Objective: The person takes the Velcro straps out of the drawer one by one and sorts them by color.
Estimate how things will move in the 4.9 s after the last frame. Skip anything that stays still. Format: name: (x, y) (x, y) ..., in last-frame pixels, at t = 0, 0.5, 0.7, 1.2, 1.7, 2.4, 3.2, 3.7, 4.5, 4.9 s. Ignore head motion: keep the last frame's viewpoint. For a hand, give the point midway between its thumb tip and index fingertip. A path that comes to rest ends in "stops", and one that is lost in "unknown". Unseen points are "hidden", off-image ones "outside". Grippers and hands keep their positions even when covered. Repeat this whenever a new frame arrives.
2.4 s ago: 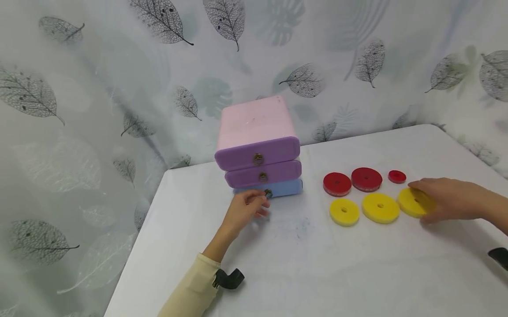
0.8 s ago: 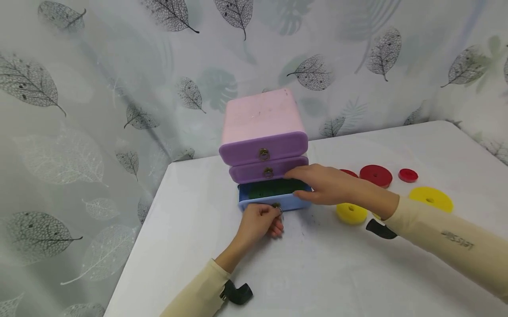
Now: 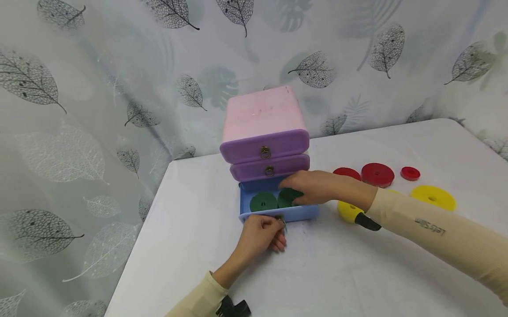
large green Velcro roll: (291, 198) (289, 199) (289, 199) (289, 199) (287, 199) (285, 196) (276, 196) (275, 189) (308, 179) (318, 180)
right hand: (290, 199) (290, 203) (291, 201) (291, 200) (290, 201) (287, 201) (277, 197) (277, 193) (310, 183) (319, 183)

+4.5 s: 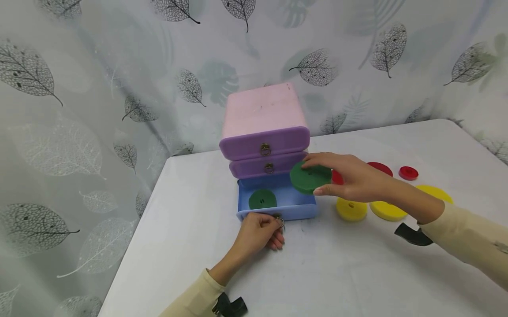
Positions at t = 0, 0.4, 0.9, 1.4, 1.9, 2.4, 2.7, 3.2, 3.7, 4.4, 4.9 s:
large green Velcro roll: (310, 176) (319, 178) (330, 183) (340, 191) (351, 199) (358, 219) (359, 226) (362, 242) stops
right hand: (311, 181) (320, 181) (330, 184) (340, 193) (350, 202) (356, 221) (356, 229) (358, 245) (358, 250) (347, 232) (306, 198)

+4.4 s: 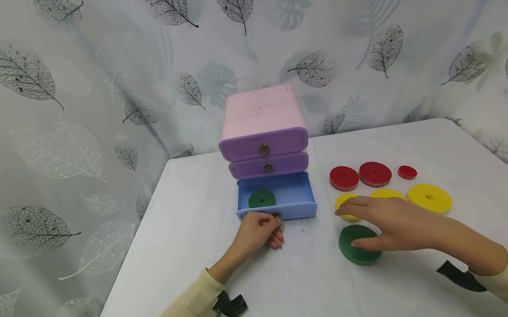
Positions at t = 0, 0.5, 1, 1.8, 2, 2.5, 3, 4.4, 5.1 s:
blue plastic drawer: (276, 198) (276, 199) (277, 199) (276, 201) (276, 201) (276, 202) (277, 202) (273, 192) (273, 187)
smaller green Velcro roll: (262, 199) (262, 199) (262, 199) (262, 199) (262, 200) (263, 198) (261, 197) (295, 184) (339, 188)
left hand: (285, 228) (284, 228) (285, 228) (284, 228) (284, 228) (284, 228) (284, 230) (282, 211) (280, 200)
right hand: (345, 232) (305, 197) (276, 194) (263, 201) (264, 200) (264, 199) (262, 197) (297, 187) (338, 189)

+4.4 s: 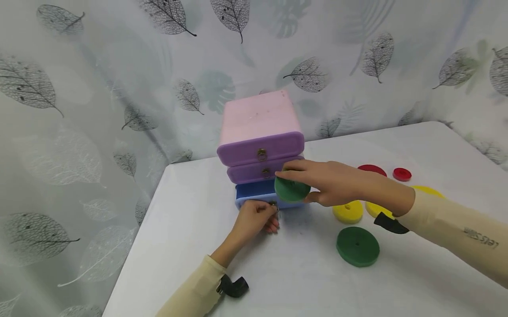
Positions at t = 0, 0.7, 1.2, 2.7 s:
smaller green Velcro roll: (292, 187) (334, 190) (355, 201) hidden
left hand: (280, 214) (278, 203) (277, 198) unknown
right hand: (293, 189) (333, 191) (357, 206) unknown

